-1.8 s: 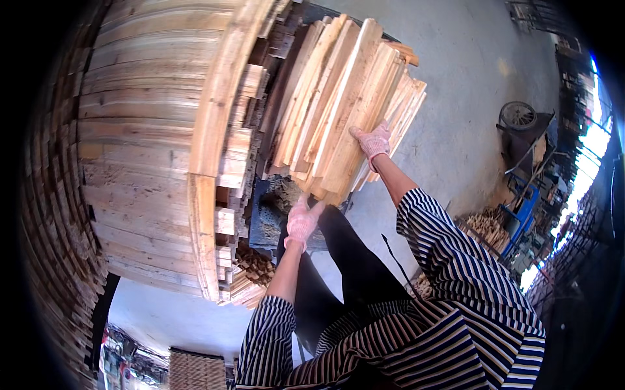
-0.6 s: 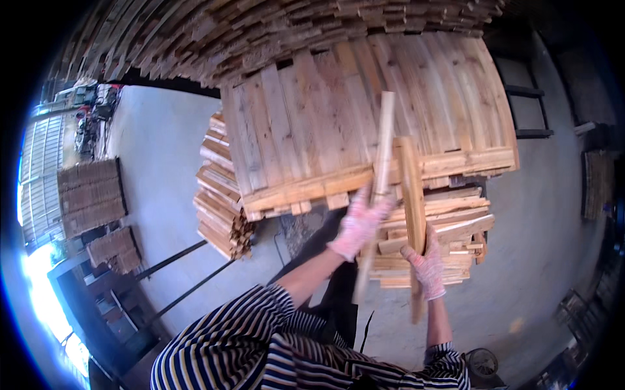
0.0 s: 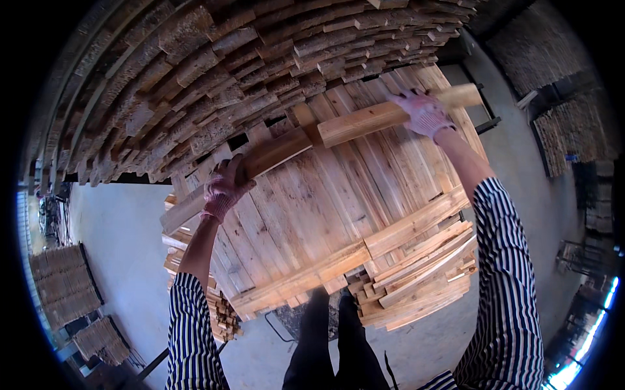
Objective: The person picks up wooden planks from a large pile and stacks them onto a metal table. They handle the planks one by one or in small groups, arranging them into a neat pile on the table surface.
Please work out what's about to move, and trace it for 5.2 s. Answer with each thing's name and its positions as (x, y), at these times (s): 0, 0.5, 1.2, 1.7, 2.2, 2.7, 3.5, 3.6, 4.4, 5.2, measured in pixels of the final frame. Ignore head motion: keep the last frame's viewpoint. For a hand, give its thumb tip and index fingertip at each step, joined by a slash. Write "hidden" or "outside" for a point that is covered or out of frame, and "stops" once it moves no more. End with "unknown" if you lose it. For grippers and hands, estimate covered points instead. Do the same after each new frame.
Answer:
pale flat wooden plank: (239, 175) (268, 166) (254, 162) stops
light knotted wooden plank: hidden hidden (438, 273) (443, 272) (466, 284) (450, 329) (421, 300) (421, 299) (399, 321) (308, 361)
light tan wooden plank: hidden hidden hidden hidden hidden (412, 295) (423, 286) (423, 287) (388, 313) (292, 293)
left hand: (253, 185)/(240, 155) (278, 171)/(262, 140) (365, 323)/(364, 305) (380, 308)/(379, 290) (411, 248)/(410, 221) (361, 310)/(348, 306) (356, 298)/(352, 309) (357, 301)/(352, 309) (399, 309)/(398, 293) (269, 348)/(281, 337)
right hand: (406, 121)/(393, 96) (405, 119)/(397, 94) (413, 275)/(432, 283) (430, 277)/(432, 276) (457, 292)/(453, 284) (442, 323)/(436, 327) (429, 298)/(415, 301) (429, 296)/(415, 299) (428, 317)/(412, 302) (290, 306)/(269, 289)

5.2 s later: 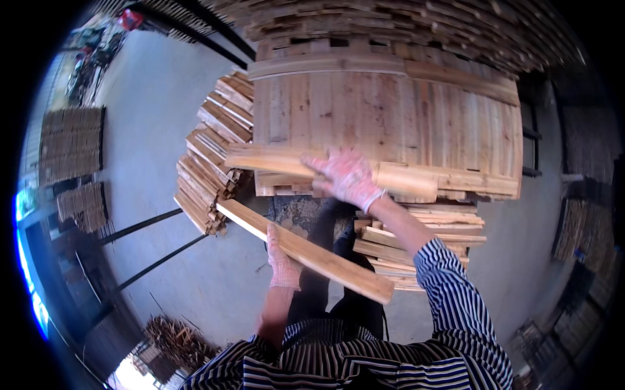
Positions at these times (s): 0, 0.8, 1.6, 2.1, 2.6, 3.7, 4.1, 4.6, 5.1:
light knotted wooden plank: (305, 252) (208, 177) (329, 139) (330, 165) (328, 161) (301, 109) stops
light tan wooden plank: (330, 171) (350, 195) (473, 180) (478, 181) (482, 178) hidden hidden hidden hidden
short weathered wooden plank: hidden hidden hidden hidden hidden (409, 245) (403, 239) (402, 260) hidden
left hand: (272, 225)/(285, 221) (230, 174)/(209, 158) (309, 158)/(313, 126) (319, 180)/(327, 150) (331, 179)/(331, 147) (358, 219)/(368, 196) (367, 234)/(366, 226) (360, 274)/(373, 256) (386, 211)/(374, 211)
right hand: (319, 185)/(308, 160) (334, 202)/(326, 172) (477, 192)/(481, 167) (481, 188)/(482, 167) (482, 190)/(489, 164) (396, 252)/(398, 261) (402, 248)/(405, 263) (394, 268)/(389, 259) (421, 227)/(425, 251)

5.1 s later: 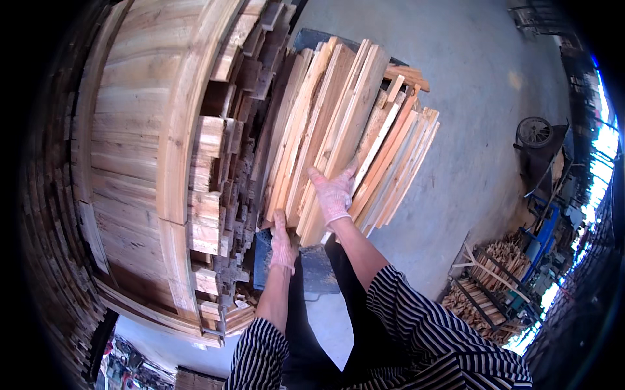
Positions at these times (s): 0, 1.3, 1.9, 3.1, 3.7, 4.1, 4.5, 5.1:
thick bundle of wooden planks: (332, 141) (395, 190) (415, 287) (116, 226) (101, 231) stops
reddish wooden plank: hidden hidden hidden (133, 269) (157, 312) (159, 318) (162, 311) (147, 327)
pinkish flat wooden plank: hidden hidden hidden hidden (136, 224) (161, 287) (152, 258) (152, 267)
long brown wooden plank: hidden hidden hidden (139, 157) (109, 165) stops
left hand: (280, 212)/(287, 212) (389, 225)/(390, 222) (404, 288)/(400, 269) (129, 240)/(132, 231) (155, 306)/(151, 310) (167, 307)/(159, 309) (165, 298)/(157, 299) (172, 309)/(150, 307)
right hand: (315, 168)/(363, 159) (411, 210)/(401, 193) (426, 262)/(411, 267) (123, 162)/(115, 113) (151, 251)/(121, 229) (166, 304)/(140, 284) (157, 277)/(136, 261) (147, 273)/(125, 257)

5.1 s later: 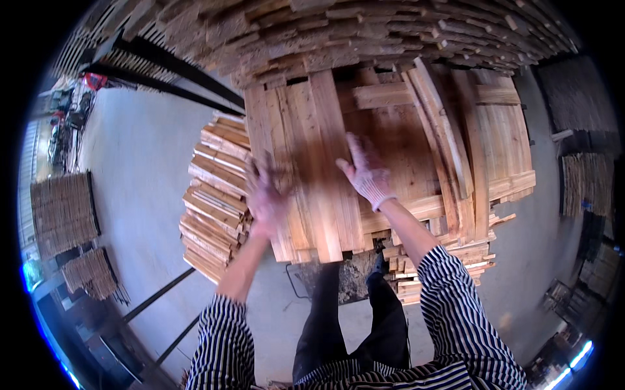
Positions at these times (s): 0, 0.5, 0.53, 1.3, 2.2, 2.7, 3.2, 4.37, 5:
thick bundle of wooden planks: (444, 146) (434, 146) (435, 147) (429, 154) (434, 141) (379, 159) stops
pinkish flat wooden plank: (337, 164) (324, 162) (324, 162) (324, 162) hidden hidden hidden hidden hidden
long brown wooden plank: (477, 156) (477, 156) (477, 156) (477, 156) (477, 156) (461, 149) (419, 165) (398, 162) (398, 162)
small bundle of wooden planks: hidden hidden hidden hidden hidden hidden hidden (451, 237) (441, 252)
left hand: (289, 197)/(268, 166) (325, 265)/(335, 227) (325, 266)/(335, 227) (262, 164)/(258, 166) (266, 163)/(265, 163) (255, 164)/(253, 165) (237, 161)/(226, 158) (407, 252)/(404, 223) (424, 283)/(419, 265)
right hand: (336, 163)/(345, 133) (432, 140)/(444, 119) (433, 142)/(445, 120) (408, 152)/(422, 129) (423, 150)/(437, 132) (450, 148)/(458, 131) (409, 139)/(402, 119) (454, 243)/(457, 241) (432, 278)/(435, 276)

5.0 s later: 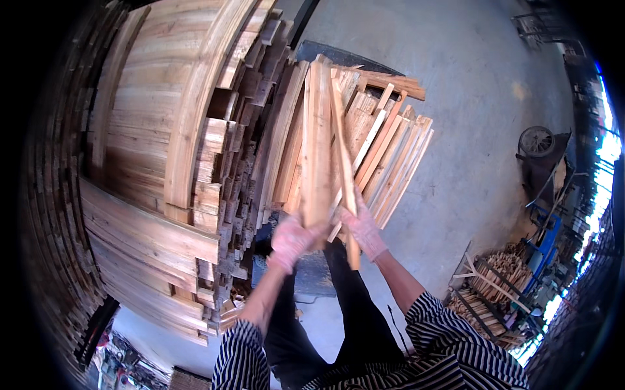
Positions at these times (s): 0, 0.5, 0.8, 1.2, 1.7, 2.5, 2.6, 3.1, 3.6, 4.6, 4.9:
small bundle of wooden planks: (325, 161) (349, 166) (210, 224) (151, 241) (140, 222) (124, 147) (123, 150) (131, 169) stops
bundle of pale wooden planks: hidden hidden hidden hidden hidden hidden hidden hidden hidden (364, 207) (361, 189)
left hand: (328, 228)/(308, 211) (379, 301)/(330, 262) (193, 228)/(193, 205) (120, 249)/(128, 232) (109, 230)/(122, 208) (164, 183)/(124, 165) (165, 189)/(121, 171) (181, 212)/(142, 188) (267, 208)/(242, 194) (309, 197)/(283, 180) (293, 203)/(274, 177)
right hand: (336, 207)/(352, 189) (350, 234)/(350, 194) (271, 299)/(252, 226) (136, 191)/(132, 158) (112, 190)/(110, 155) (121, 133)/(119, 106) (119, 137)/(118, 112) (120, 130)/(122, 102) (305, 187)/(314, 170) (375, 208)/(363, 205) (359, 204)/(352, 197)

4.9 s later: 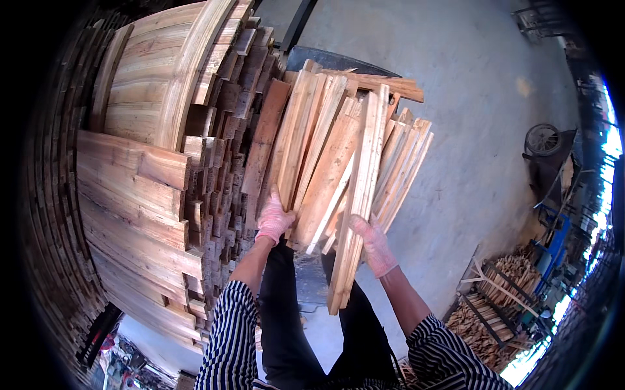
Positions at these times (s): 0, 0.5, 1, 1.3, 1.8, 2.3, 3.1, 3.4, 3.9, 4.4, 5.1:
bundle of pale wooden planks: (359, 200) (317, 206) (167, 216) (163, 197) (144, 159) (142, 150) (154, 62) (161, 68) (152, 66) stops
wide pale wooden plank: (327, 171) (327, 171) (327, 171) (327, 171) (327, 171) (327, 171) (327, 171) (327, 171) (327, 171) (324, 175) (275, 117)
left hand: (291, 213)/(272, 186) (329, 332)/(296, 280) (120, 219)/(134, 198) (113, 206)/(127, 188) (100, 163)/(116, 143) (106, 156)/(123, 135) (156, 98)/(124, 94) (150, 103)/(117, 99) (142, 96)/(115, 97) (131, 101)/(111, 96) (117, 108)/(87, 99)
right hand: (353, 218)/(348, 209) (309, 258)/(303, 226) (136, 203)/(140, 134) (140, 118)/(135, 93) (120, 99)/(128, 70) (104, 136)/(116, 107) (142, 41)/(140, 31) (132, 53)/(130, 43) (333, 182)/(364, 181) (307, 181)/(352, 180) (258, 148)/(278, 105)

